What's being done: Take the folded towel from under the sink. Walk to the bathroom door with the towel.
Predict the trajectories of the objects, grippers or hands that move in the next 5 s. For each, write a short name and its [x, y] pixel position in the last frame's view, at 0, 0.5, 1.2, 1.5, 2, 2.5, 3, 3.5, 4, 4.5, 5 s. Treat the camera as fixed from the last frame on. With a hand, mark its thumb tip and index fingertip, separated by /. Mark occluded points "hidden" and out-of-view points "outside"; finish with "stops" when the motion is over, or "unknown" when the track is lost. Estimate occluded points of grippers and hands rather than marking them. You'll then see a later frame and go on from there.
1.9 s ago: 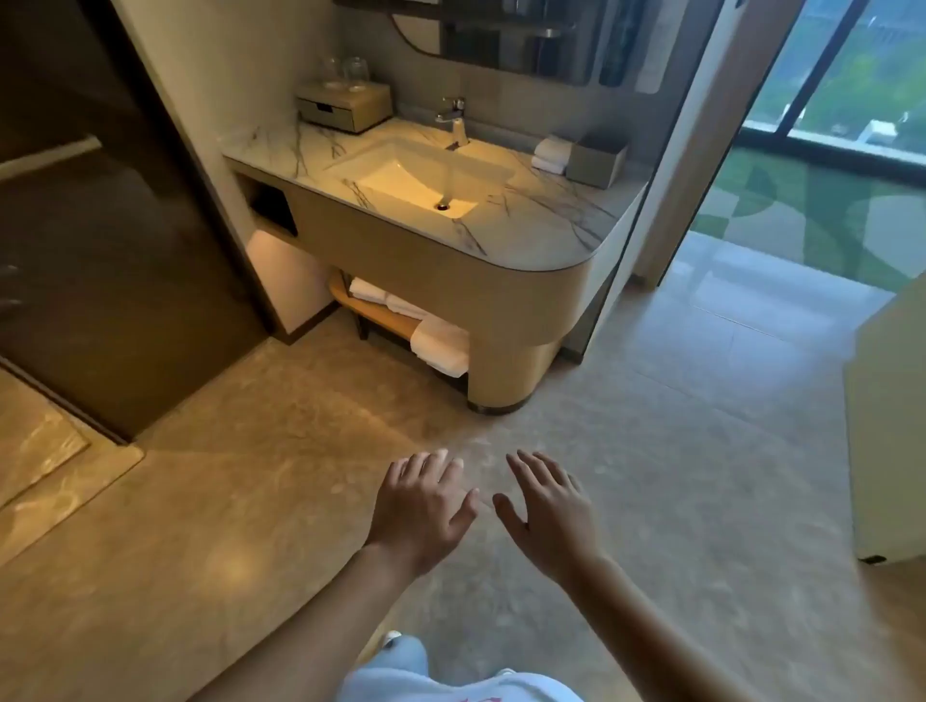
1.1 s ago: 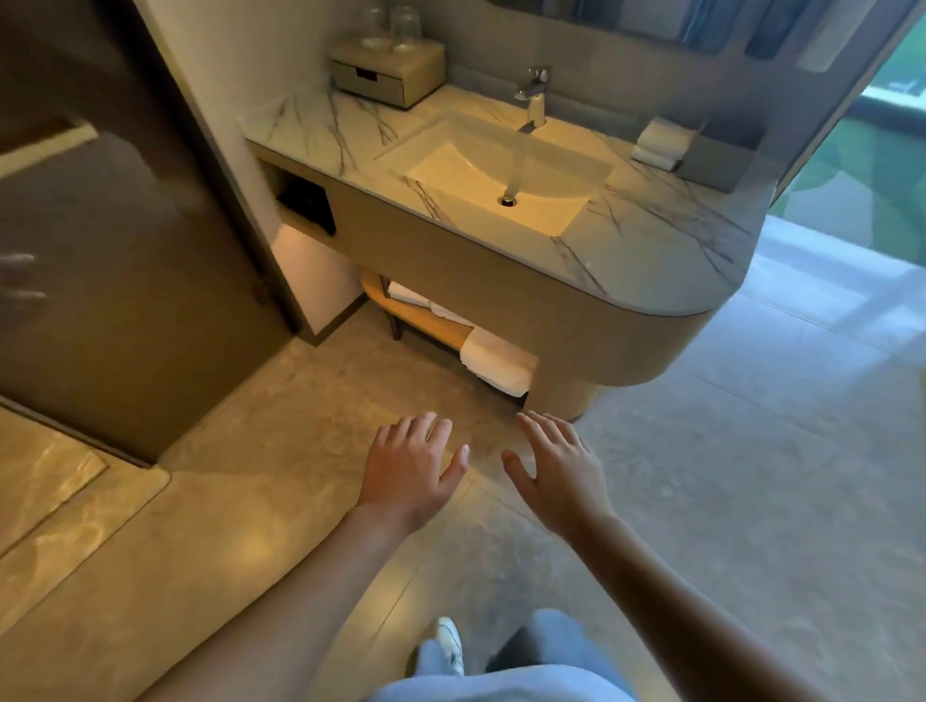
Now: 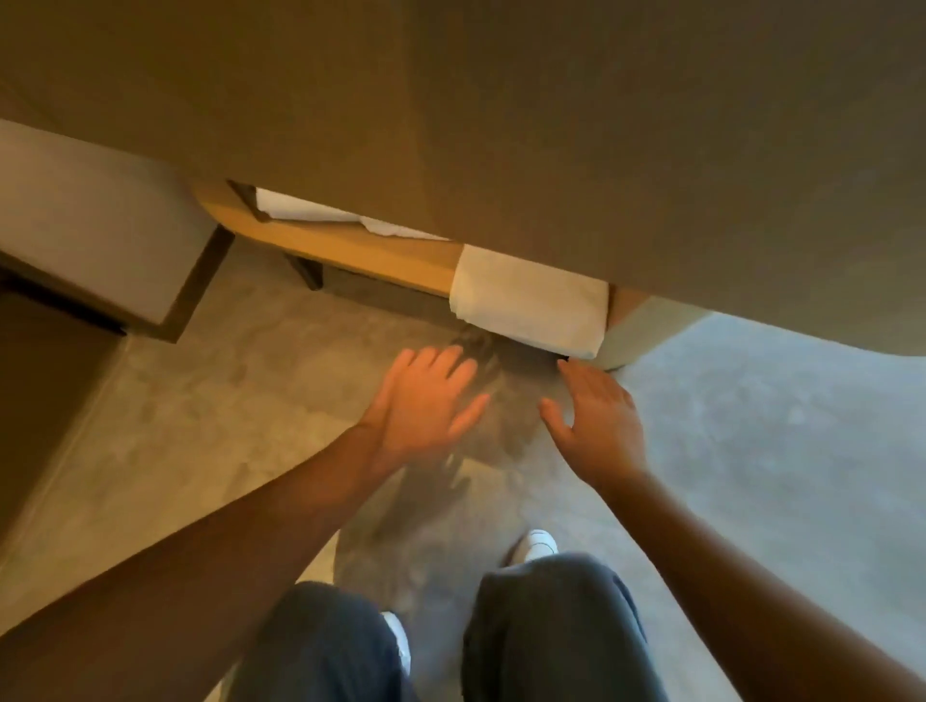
white towel: [530, 300] [530, 300] [535, 274] [524, 275] [491, 282] [469, 291] [443, 361] hidden hidden hidden hidden
left hand: [479, 400]/[461, 376] [524, 352]/[527, 320] [538, 357]/[528, 317] [526, 347]/[519, 316] [430, 328]/[427, 310] [395, 351]/[392, 340] [367, 369]/[365, 361] unknown
right hand: [544, 399]/[564, 364] [568, 360]/[587, 337] [575, 346]/[577, 345] [539, 340]/[532, 329] [513, 337]/[523, 304] [512, 336]/[516, 321] [500, 357]/[499, 340] outside unknown

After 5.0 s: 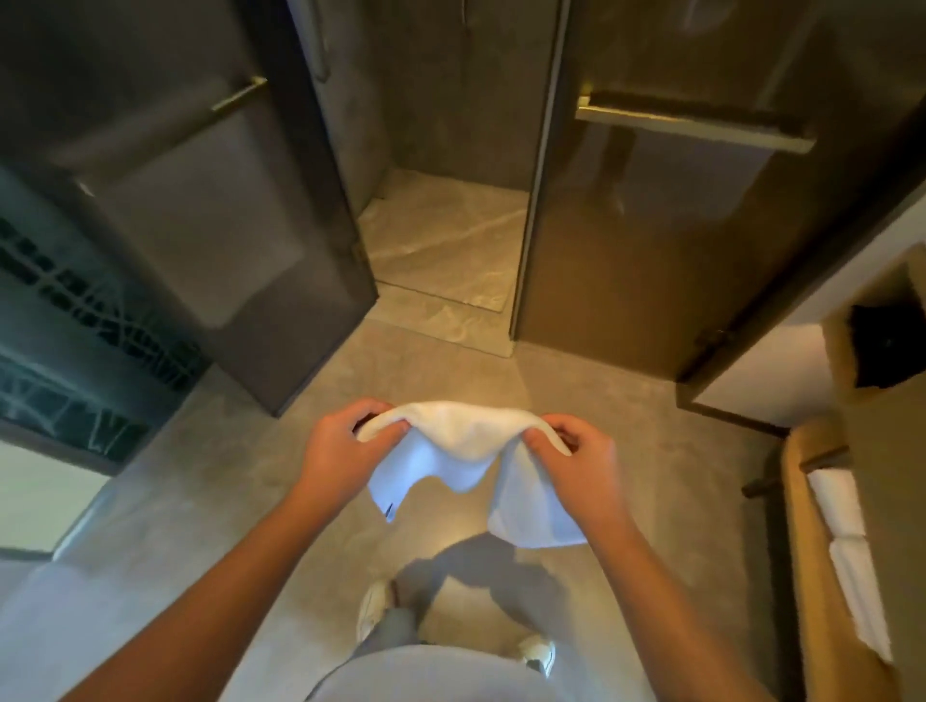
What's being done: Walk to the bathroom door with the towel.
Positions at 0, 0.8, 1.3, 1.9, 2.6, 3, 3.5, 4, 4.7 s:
white towel: [466, 446] [193, 416] [246, 318] [278, 289] [300, 365] [312, 367] [348, 328] [370, 310] [382, 326]
left hand: [404, 424]/[403, 426] [130, 406]/[118, 407] [190, 315]/[188, 314] [244, 279]/[241, 279] [277, 351]/[273, 352] [292, 352]/[291, 352] [328, 316]/[328, 314] [351, 298]/[350, 299] [366, 313]/[364, 315]
right hand: [530, 434]/[528, 432] [249, 390]/[245, 388] [289, 306]/[281, 298] [311, 286]/[309, 283] [326, 368]/[325, 367] [336, 369]/[335, 367] [372, 332]/[371, 329] [390, 312]/[390, 312] [401, 325]/[401, 326]

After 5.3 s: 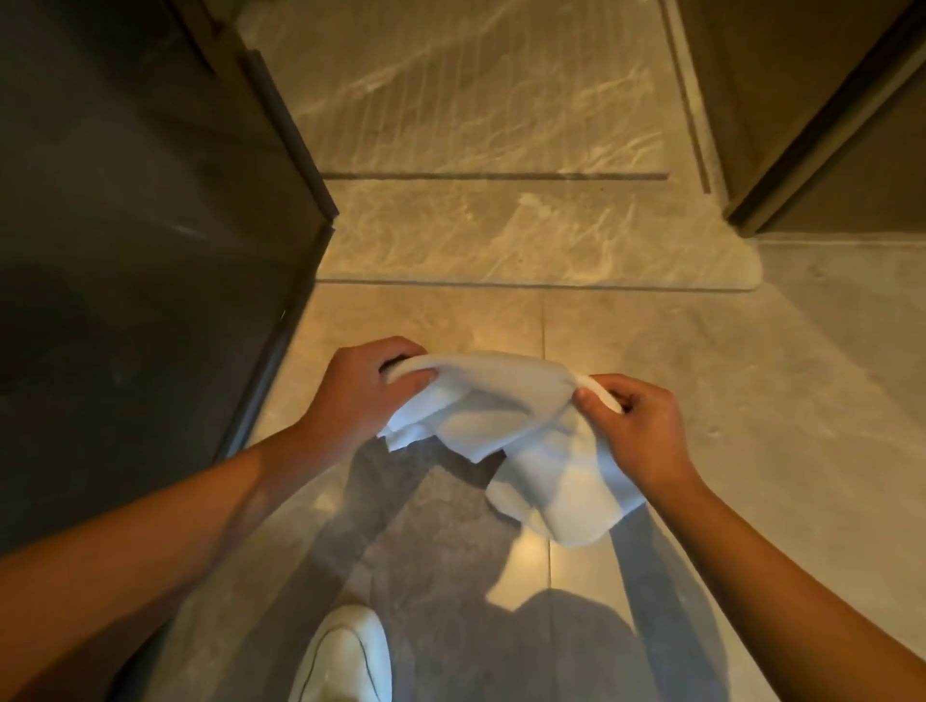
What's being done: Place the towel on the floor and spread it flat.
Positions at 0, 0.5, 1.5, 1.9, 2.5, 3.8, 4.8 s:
white towel: [514, 427] [510, 444] [464, 444] [440, 436] [454, 411] [501, 415] [495, 445]
left hand: [429, 372]/[432, 363] [476, 438]/[463, 369] [444, 361]/[425, 327] [466, 437]/[466, 384] [440, 441]/[422, 380] [480, 447]/[477, 389] [455, 539]/[447, 478]
right hand: [577, 391]/[576, 386] [537, 402]/[534, 395] [507, 411]/[518, 355] [504, 428]/[520, 378] [506, 410]/[529, 366] [518, 427]/[548, 371] [504, 508]/[526, 446]

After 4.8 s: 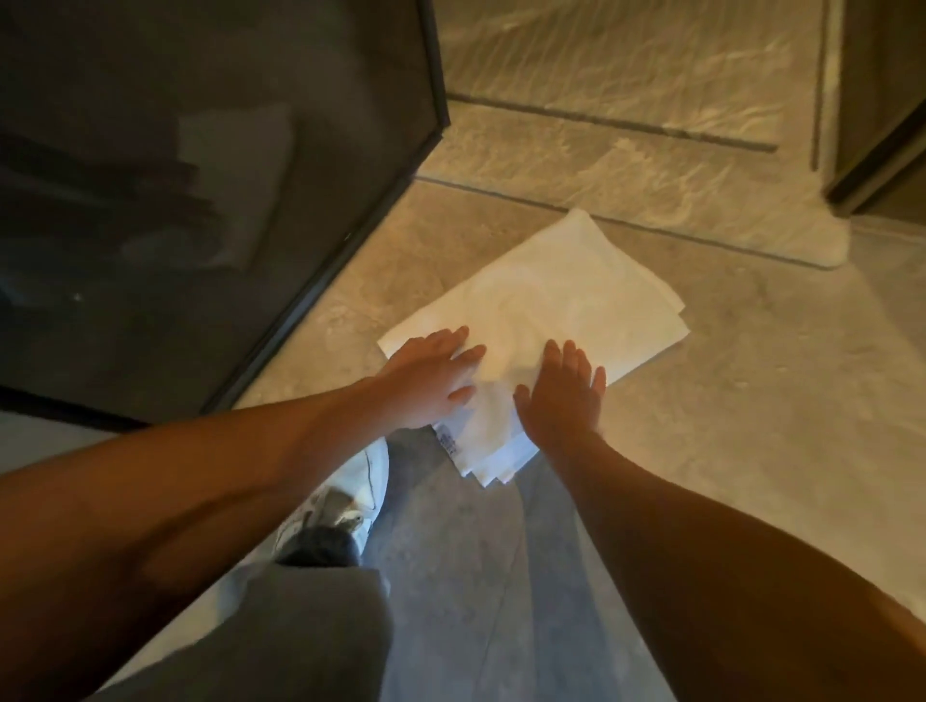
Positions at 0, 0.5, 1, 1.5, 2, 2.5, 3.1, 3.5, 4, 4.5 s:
white towel: [528, 336] [525, 336] [523, 352] [541, 400] [548, 401] [540, 397] stops
left hand: [473, 388]/[480, 344] [468, 403]/[471, 349] [487, 439]/[483, 388] [554, 411]/[562, 363] [560, 380]/[562, 331] [554, 367]/[554, 323] stops
right hand: [521, 383]/[555, 339] [500, 384]/[525, 332] [530, 396]/[532, 345] [583, 441]/[612, 391] [605, 350]/[663, 318] [601, 350]/[626, 311] [622, 353]/[648, 320] [617, 357]/[642, 325] [622, 324]/[672, 283] [628, 319]/[635, 312]

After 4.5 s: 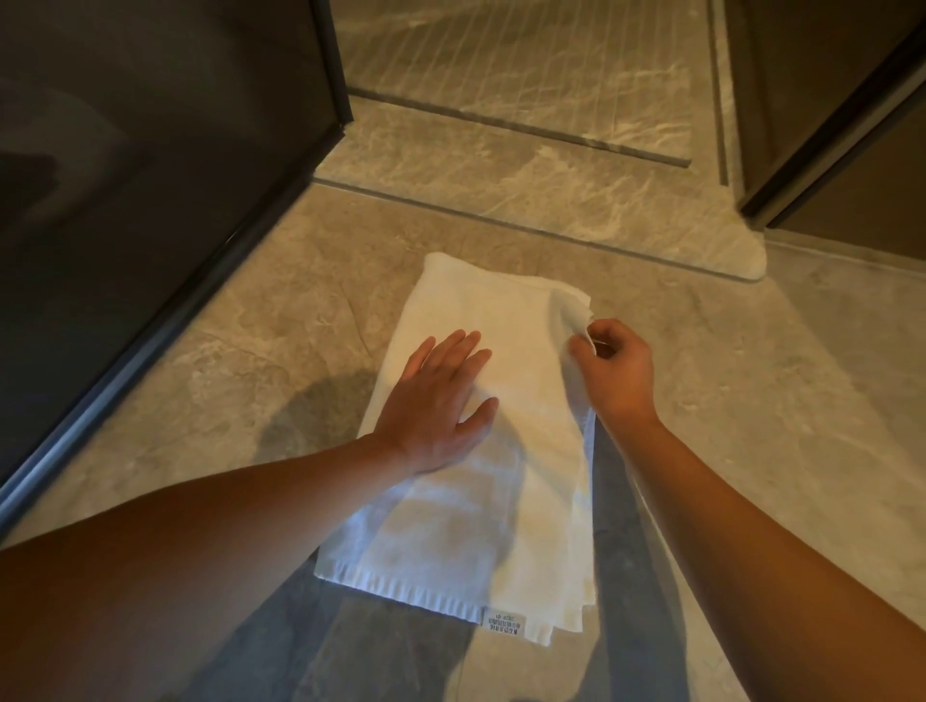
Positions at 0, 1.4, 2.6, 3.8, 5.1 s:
white towel: [477, 441] [481, 452] [467, 425] [509, 419] [484, 406]
left hand: [490, 399]/[484, 351] [493, 368]/[479, 329] [474, 401]/[456, 372] [420, 411]/[432, 404] [444, 419]/[444, 362]
right hand: [574, 342]/[580, 334] [552, 374]/[540, 341] [516, 416]/[516, 382] [538, 429]/[536, 385] [502, 425]/[515, 378]

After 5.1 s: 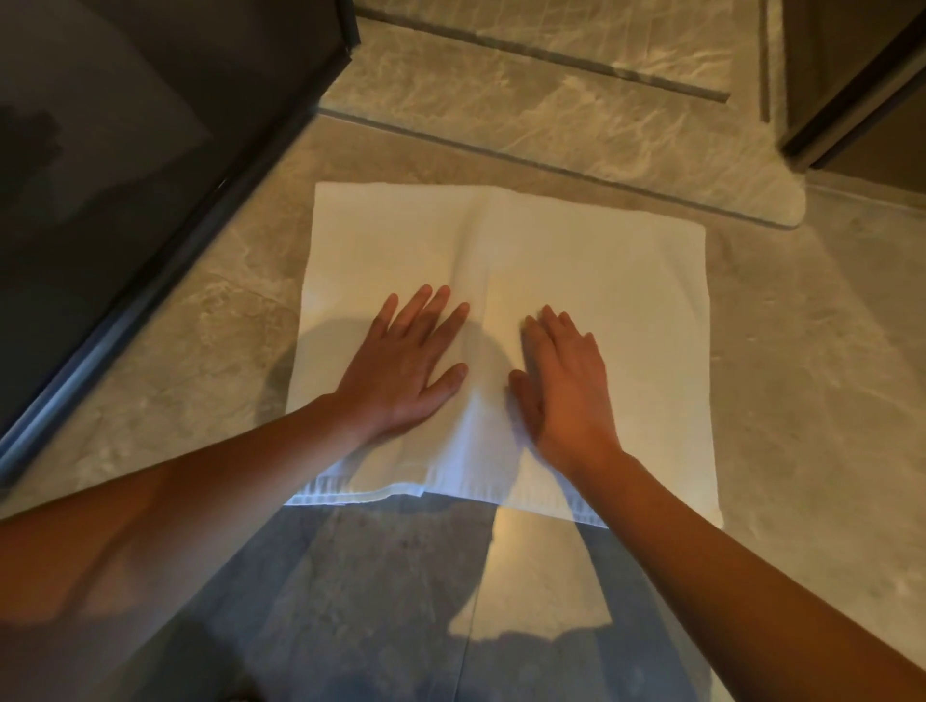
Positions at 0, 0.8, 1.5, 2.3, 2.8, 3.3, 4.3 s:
white towel: [499, 352] [515, 355] [520, 361] [515, 386] [502, 404] [509, 417] [601, 423]
left hand: [459, 364]/[458, 306] [488, 368]/[495, 311] [485, 372]/[483, 315] [522, 388]/[524, 338] [508, 388]/[498, 330] [505, 366]/[504, 309] [576, 411]/[572, 349]
right hand: [518, 372]/[532, 324] [524, 389]/[545, 336] [565, 407]/[594, 350] [580, 416]/[589, 349] [548, 393]/[591, 341] [553, 377]/[568, 323] [658, 409]/[671, 357]

